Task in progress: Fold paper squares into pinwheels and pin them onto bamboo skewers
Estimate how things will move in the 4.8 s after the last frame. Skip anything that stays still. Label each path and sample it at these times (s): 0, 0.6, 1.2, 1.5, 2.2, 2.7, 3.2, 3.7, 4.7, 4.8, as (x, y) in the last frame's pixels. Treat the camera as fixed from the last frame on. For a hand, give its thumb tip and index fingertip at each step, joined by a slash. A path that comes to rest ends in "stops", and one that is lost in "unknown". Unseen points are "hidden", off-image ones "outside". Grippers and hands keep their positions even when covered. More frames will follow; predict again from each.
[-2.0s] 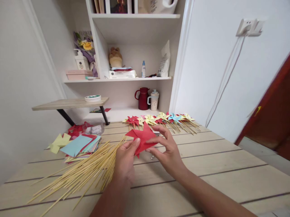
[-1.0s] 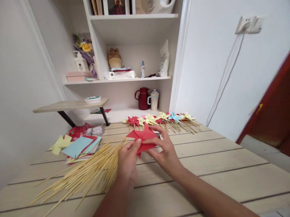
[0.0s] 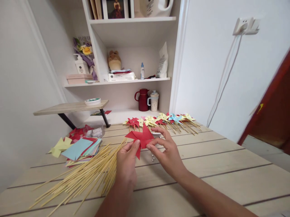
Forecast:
red paper pinwheel: (142, 139) (142, 140) (142, 139) (142, 140) (149, 146) (152, 141) (150, 144) (146, 146) (140, 143) (141, 143)
left hand: (141, 140)/(141, 140) (142, 140)/(141, 141) (142, 140)/(141, 140) (139, 141)/(140, 143) (145, 146)/(149, 147) (149, 142)/(129, 129) (151, 144)/(149, 144) (146, 144)/(145, 146) (142, 142)/(142, 144) (143, 142)/(143, 143)
right hand: (149, 144)/(149, 148) (149, 144)/(149, 149) (146, 145)/(148, 149) (151, 142)/(151, 128) (151, 147)/(151, 150) (153, 141)/(152, 143) (150, 145)/(149, 145) (155, 136)/(151, 138) (148, 149)/(147, 151) (148, 147)/(148, 150)

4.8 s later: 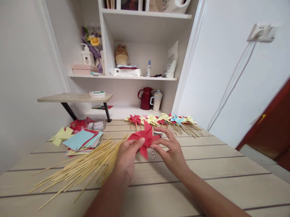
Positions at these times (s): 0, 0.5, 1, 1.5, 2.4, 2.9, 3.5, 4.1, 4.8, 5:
red paper pinwheel: (145, 139) (148, 140) (148, 140) (147, 140) (148, 140) (148, 140) (146, 139) (149, 139) stops
right hand: (152, 144)/(151, 146) (153, 142)/(154, 147) (153, 142)/(154, 147) (152, 142)/(154, 148) (151, 143)/(154, 149) (151, 143)/(155, 149) (154, 140)/(158, 124) (152, 142)/(156, 126) (153, 141)/(158, 146) (154, 142)/(158, 145)

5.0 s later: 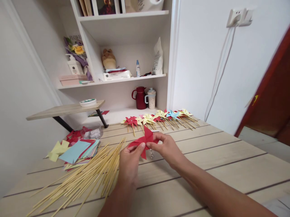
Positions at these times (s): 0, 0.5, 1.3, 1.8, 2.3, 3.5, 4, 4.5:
red paper pinwheel: (145, 141) (147, 142) (146, 146) (132, 143) (134, 137) (133, 140) stops
left hand: (146, 143)/(144, 143) (141, 146)/(138, 134) (143, 147)/(144, 146) (132, 143)/(129, 143) (133, 137)/(130, 137) (132, 141)/(129, 140) (133, 141)/(131, 141) (134, 142)/(132, 142)
right hand: (147, 143)/(151, 146) (150, 144)/(151, 145) (148, 148)/(148, 149) (160, 128)/(159, 125) (154, 146)/(155, 150) (156, 155)/(154, 154) (154, 154)/(154, 156) (157, 159)/(157, 161)

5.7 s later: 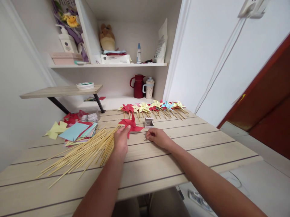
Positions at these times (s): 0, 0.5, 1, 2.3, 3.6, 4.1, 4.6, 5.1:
red paper pinwheel: (131, 125) (131, 125) (132, 126) (132, 126) (133, 122) (137, 123) stops
small silver thumbtack: (146, 137) (145, 138) (146, 139) (146, 139) (136, 128) stops
left hand: (131, 126)/(129, 126) (130, 126)/(128, 126) (131, 126)/(129, 125) (131, 127)/(130, 125) (132, 125)/(133, 126) (136, 125)/(137, 126) (136, 125)/(136, 127) (136, 125)/(133, 125)
right hand: (149, 138)/(147, 139) (147, 142)/(147, 138) (149, 141)/(147, 140) (147, 141)/(147, 141) (137, 127)/(139, 128) (139, 126)/(140, 128) stops

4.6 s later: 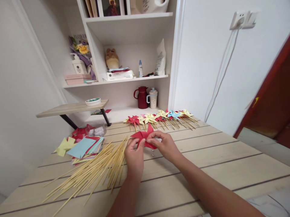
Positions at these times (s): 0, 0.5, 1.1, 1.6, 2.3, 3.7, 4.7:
right hand: (148, 140)/(149, 143) (148, 139)/(149, 144) (148, 139)/(149, 143) (148, 140)/(150, 144) (147, 139)/(151, 121) (147, 139)/(144, 138) (148, 138)/(143, 135)

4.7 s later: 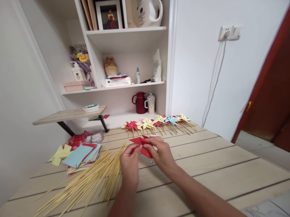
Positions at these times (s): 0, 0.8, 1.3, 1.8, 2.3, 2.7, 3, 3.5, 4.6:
red paper pinwheel: (142, 145) (142, 145) (142, 144) (143, 143) (145, 143) (145, 146) (149, 142) (154, 139) (146, 148)
left hand: (142, 145)/(140, 145) (142, 147)/(141, 148) (140, 144)/(137, 143) (140, 143)/(137, 141) (142, 144)/(141, 143) (142, 146)/(131, 134) (134, 142)/(123, 134) (132, 142)/(123, 138) (145, 146)/(143, 145)
right hand: (145, 144)/(141, 142) (146, 143)/(143, 143) (145, 143)/(143, 132) (146, 143)/(150, 127) (144, 145)/(145, 142) (152, 144)/(147, 146) (153, 141)/(151, 142) (153, 139)/(154, 140) (152, 146)/(148, 147)

